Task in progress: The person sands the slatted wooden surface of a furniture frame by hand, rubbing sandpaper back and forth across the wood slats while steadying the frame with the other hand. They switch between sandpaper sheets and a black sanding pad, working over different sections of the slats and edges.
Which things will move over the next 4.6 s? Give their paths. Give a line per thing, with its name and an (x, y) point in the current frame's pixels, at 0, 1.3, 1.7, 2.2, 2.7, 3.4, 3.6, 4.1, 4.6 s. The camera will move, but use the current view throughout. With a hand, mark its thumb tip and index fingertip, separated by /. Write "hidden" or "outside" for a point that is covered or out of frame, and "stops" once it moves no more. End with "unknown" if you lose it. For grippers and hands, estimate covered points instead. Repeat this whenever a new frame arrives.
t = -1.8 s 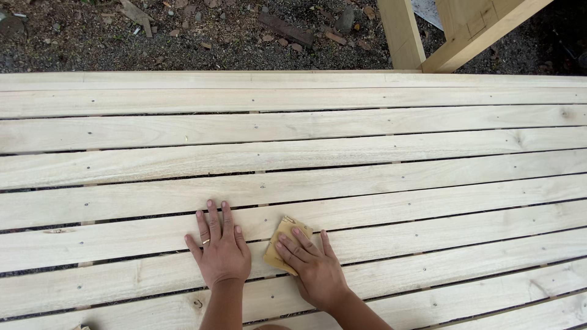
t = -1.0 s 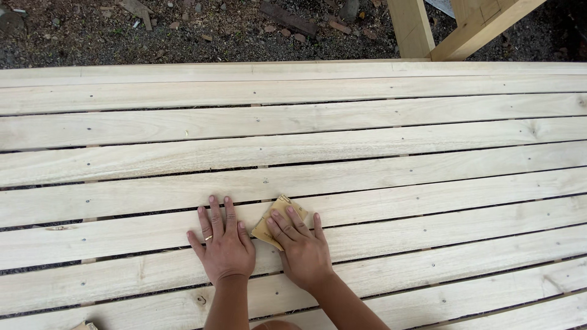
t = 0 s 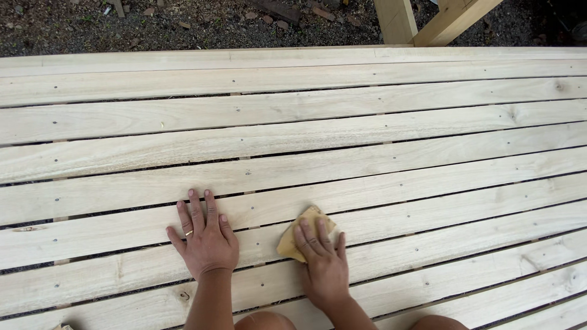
small folded tan sandpaper with black abrasive side: (305, 235) (296, 211) (304, 205) (308, 224) (317, 233) (301, 239) (268, 246) (267, 238) (299, 229)
right hand: (307, 259)/(298, 225) (289, 216)/(289, 203) (315, 204)/(303, 196) (311, 218)/(307, 208) (317, 224)/(315, 215) (318, 231)/(307, 222) (288, 238)/(276, 229) (288, 231)/(279, 226) (313, 222)/(303, 219)

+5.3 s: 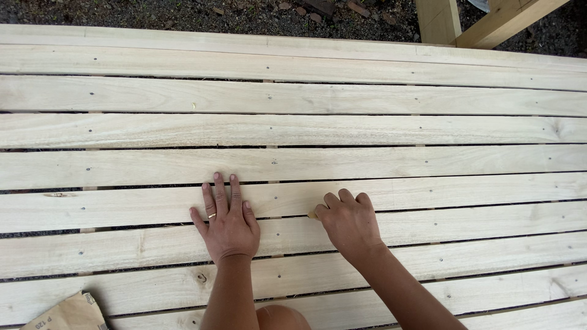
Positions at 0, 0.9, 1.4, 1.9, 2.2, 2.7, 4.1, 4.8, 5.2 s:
small folded tan sandpaper with black abrasive side: (321, 215) (365, 217) (352, 216) (334, 218) (355, 217) (392, 216) (332, 216) (311, 222) (343, 217)
right hand: (331, 214)/(335, 218) (351, 216)/(349, 219) (344, 220)/(341, 224) (331, 221)/(328, 224) (352, 218)/(346, 221) (380, 214)/(373, 218) (319, 221)/(317, 225) (300, 232)/(297, 233) (323, 223)/(320, 223)

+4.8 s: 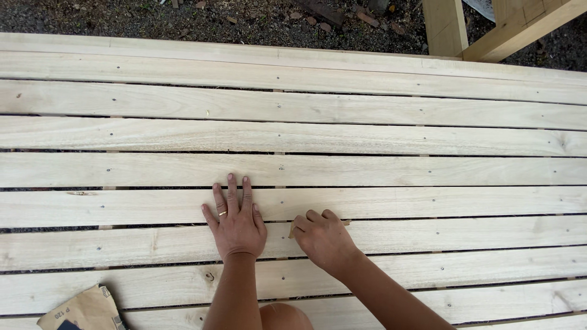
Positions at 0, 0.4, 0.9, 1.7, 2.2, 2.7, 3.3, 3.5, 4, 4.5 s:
small folded tan sandpaper with black abrasive side: (316, 226) (347, 223) (326, 223) (324, 224) (349, 223) (320, 227) (329, 210) (346, 204) (276, 202) (356, 176)
left hand: (253, 207)/(246, 178) (256, 206)/(248, 178) (256, 207)/(249, 178) (258, 206)/(251, 176) (259, 207)/(251, 178) (255, 207)/(248, 178) (252, 208)/(245, 179) (252, 207)/(244, 177) (243, 211)/(237, 180) (238, 210)/(231, 180)
right hand: (304, 236)/(301, 237) (327, 228)/(324, 228) (314, 230)/(312, 232) (314, 225)/(311, 230) (329, 223)/(326, 230) (301, 234)/(296, 232) (308, 218)/(314, 198) (336, 225)/(333, 206) (266, 227)/(262, 206) (338, 185)/(344, 166)

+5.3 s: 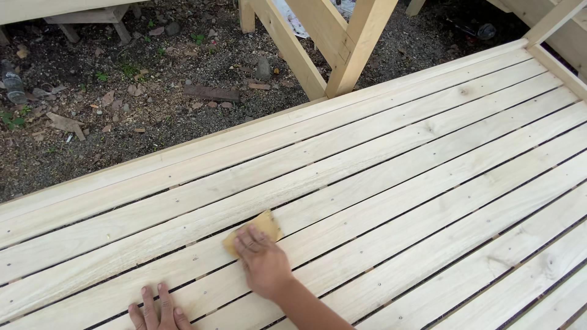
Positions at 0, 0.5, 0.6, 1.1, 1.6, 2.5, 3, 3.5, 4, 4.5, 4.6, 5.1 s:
small folded tan sandpaper with black abrasive side: (252, 234) (426, 170) (385, 170) (378, 160) (398, 144) (300, 138) (232, 168) (380, 132) (398, 165) (353, 195) (412, 179) (395, 203)
left hand: (178, 298)/(161, 275) (170, 253)/(154, 235) (220, 222)/(207, 201) (244, 193)/(231, 174) (246, 198)/(234, 177) (242, 200)/(220, 185) (224, 212)/(205, 191) (222, 214)/(204, 198) (229, 245)/(207, 225) (220, 248)/(198, 230) (225, 253)/(198, 235) (224, 247)/(200, 228)
right hand: (245, 257)/(240, 240) (404, 164)/(408, 152) (371, 174)/(374, 162) (362, 165)/(364, 153) (380, 142)/(384, 132) (299, 153)/(290, 143) (223, 184)/(220, 171) (363, 137)/(366, 125) (385, 171)/(385, 158) (349, 216)/(342, 199) (398, 185)/(399, 172) (387, 216)/(385, 198)

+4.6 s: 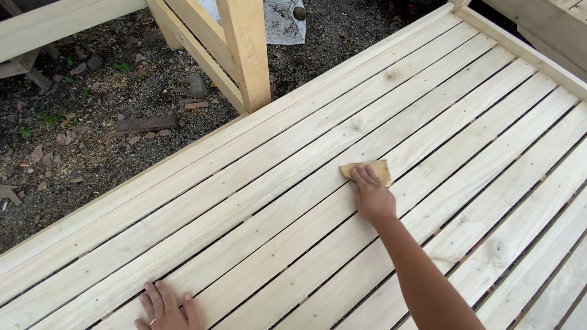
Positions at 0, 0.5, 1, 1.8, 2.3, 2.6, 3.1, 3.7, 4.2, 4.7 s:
small folded tan sandpaper with black abrasive side: (366, 173) (351, 203) (332, 223) (378, 202) (400, 220) (339, 233) (243, 266) (282, 206) (295, 202) (312, 203)
left hand: (188, 291)/(155, 280) (184, 287)/(155, 273) (182, 281)/(153, 265) (183, 284)/(153, 269) (184, 284)/(153, 269) (186, 284)/(156, 269) (188, 284)/(165, 267) (197, 283)/(174, 266) (203, 279)/(180, 263) (205, 279)/(182, 263)
right hand: (354, 183)/(353, 168) (345, 219)/(341, 200) (328, 245)/(320, 225) (360, 211)/(363, 191) (379, 226)/(384, 207) (339, 257)/(328, 237) (247, 289)/(235, 271) (251, 238)/(241, 219) (277, 213)/(272, 197) (293, 211)/(294, 194)

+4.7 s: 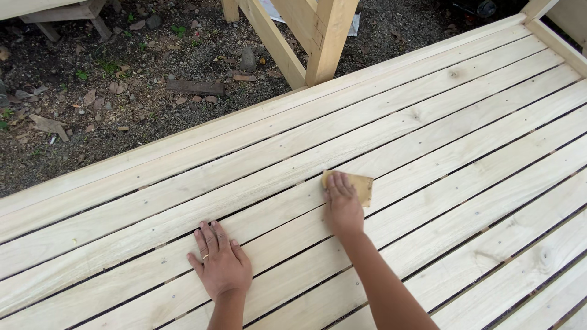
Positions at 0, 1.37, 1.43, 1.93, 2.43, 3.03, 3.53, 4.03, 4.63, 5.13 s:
small folded tan sandpaper with black abrasive side: (348, 188) (407, 296) (416, 288) (476, 255) (465, 240) (497, 241) (506, 245) (454, 272) outside outside
left hand: (233, 242)/(213, 222) (378, 246)/(374, 227) (393, 234)/(393, 220) (384, 229)/(383, 203) unknown
right hand: (327, 192)/(330, 177) (398, 302)/(400, 276) (403, 289)/(406, 266) (453, 246)/(464, 233) (450, 242)/(458, 222) (469, 242)/(473, 222) (471, 255)/(474, 232) (442, 292)/(435, 265) outside outside

